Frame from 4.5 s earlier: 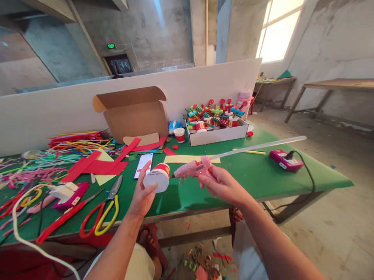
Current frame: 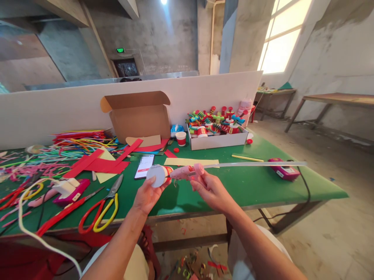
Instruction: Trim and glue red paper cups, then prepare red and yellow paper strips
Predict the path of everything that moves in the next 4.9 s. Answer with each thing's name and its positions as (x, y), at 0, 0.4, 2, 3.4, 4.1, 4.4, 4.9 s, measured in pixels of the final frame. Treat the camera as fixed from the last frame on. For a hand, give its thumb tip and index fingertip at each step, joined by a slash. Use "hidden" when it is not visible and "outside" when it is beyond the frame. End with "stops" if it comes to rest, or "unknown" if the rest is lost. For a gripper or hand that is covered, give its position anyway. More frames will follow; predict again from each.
pink hot glue gun: (188, 172) (190, 170) hidden (190, 171) (184, 174) (181, 177) (180, 175)

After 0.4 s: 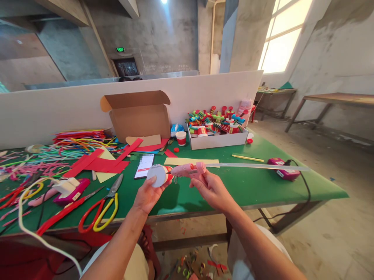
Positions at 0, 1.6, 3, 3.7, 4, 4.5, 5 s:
pink hot glue gun: (190, 170) hidden (190, 170) (184, 174) (181, 177) stops

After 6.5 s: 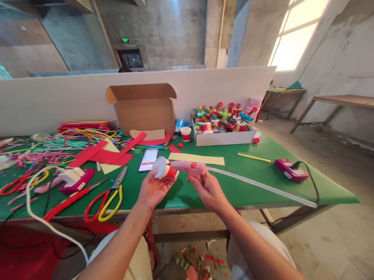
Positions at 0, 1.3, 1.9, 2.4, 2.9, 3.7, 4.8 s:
red paper cup with white disc: (164, 169) (157, 166) (156, 172) (155, 173) (154, 173) stops
pink hot glue gun: (190, 167) (188, 169) (181, 173) (177, 174) stops
left hand: (160, 168)/(165, 164) (153, 164)/(156, 159) (150, 172)/(157, 166) stops
right hand: (191, 178)/(189, 177) (189, 178)/(188, 179) (179, 185)/(178, 181) (175, 186)/(175, 182) (177, 186)/(176, 181) (177, 187)/(174, 183) (176, 190)/(175, 186)

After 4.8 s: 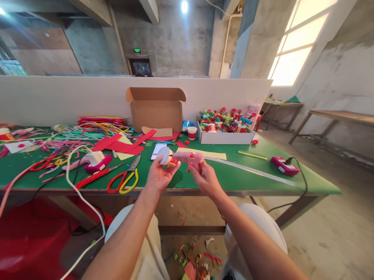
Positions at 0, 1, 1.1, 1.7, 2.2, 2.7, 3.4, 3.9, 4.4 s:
red paper cup with white disc: (166, 157) (165, 157) (165, 157) (164, 157) (164, 156) (164, 157) (166, 156) (182, 176) (187, 182)
pink hot glue gun: (189, 157) (187, 160) (186, 160) (185, 160) (185, 160) (185, 161) (194, 155) (208, 153) (200, 159)
left hand: (163, 156)/(168, 153) (162, 156)/(166, 154) (161, 156)/(166, 154) (161, 156)/(165, 154) (161, 156)/(164, 153) (161, 156)/(164, 154) (164, 156)/(165, 152) (183, 177)/(181, 158) (187, 184)/(185, 167)
right hand: (189, 166)/(187, 165) (187, 168)/(186, 166) (187, 169)/(186, 167) (186, 170)/(186, 169) (185, 170)/(186, 172) (186, 170)/(187, 171) (190, 163)/(192, 162) (203, 156)/(204, 159) (192, 169)/(194, 164)

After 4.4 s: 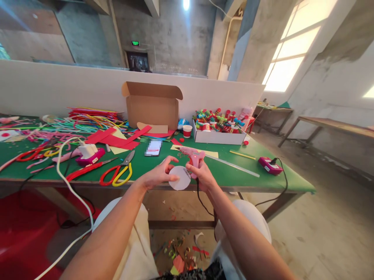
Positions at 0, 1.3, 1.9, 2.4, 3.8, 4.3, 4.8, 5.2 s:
red paper cup with white disc: (179, 177) (178, 157) (159, 157) (159, 158) hidden (160, 158) stops
pink hot glue gun: (192, 155) (206, 150) (191, 160) (185, 166) (185, 165) (186, 164) stops
left hand: (179, 178)/(178, 163) (179, 157)/(170, 148) (161, 164)/(154, 145) (160, 164)/(156, 145) unknown
right hand: (184, 164)/(187, 159) (199, 152)/(202, 154) (191, 169)/(196, 171) (187, 173)/(187, 174) (187, 172)/(186, 171) (189, 171)/(185, 168) (189, 171)/(188, 169) (190, 170)/(190, 170)

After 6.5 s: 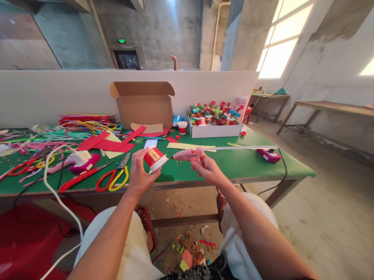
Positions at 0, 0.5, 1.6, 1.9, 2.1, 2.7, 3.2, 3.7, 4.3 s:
red paper cup with white disc: (155, 159) (156, 160) (154, 162) (161, 160) (163, 160) (163, 163) (165, 164) (165, 165) (162, 168)
pink hot glue gun: (189, 156) (190, 157) (189, 154) (195, 153) (200, 153) (196, 157) stops
left hand: (158, 165)/(149, 147) (160, 165)/(150, 147) (160, 167)/(143, 148) (166, 166)/(151, 148) (167, 167)/(153, 150) (164, 169)/(156, 153) (164, 171)/(161, 156) (164, 172)/(162, 157) (163, 174)/(156, 159)
right hand: (191, 162)/(192, 166) (191, 163)/(192, 168) (188, 158)/(190, 164) (194, 158)/(195, 161) (201, 156)/(200, 163) (196, 161)/(201, 168) (199, 164)/(203, 168) (199, 164)/(205, 169) (201, 162)/(202, 167)

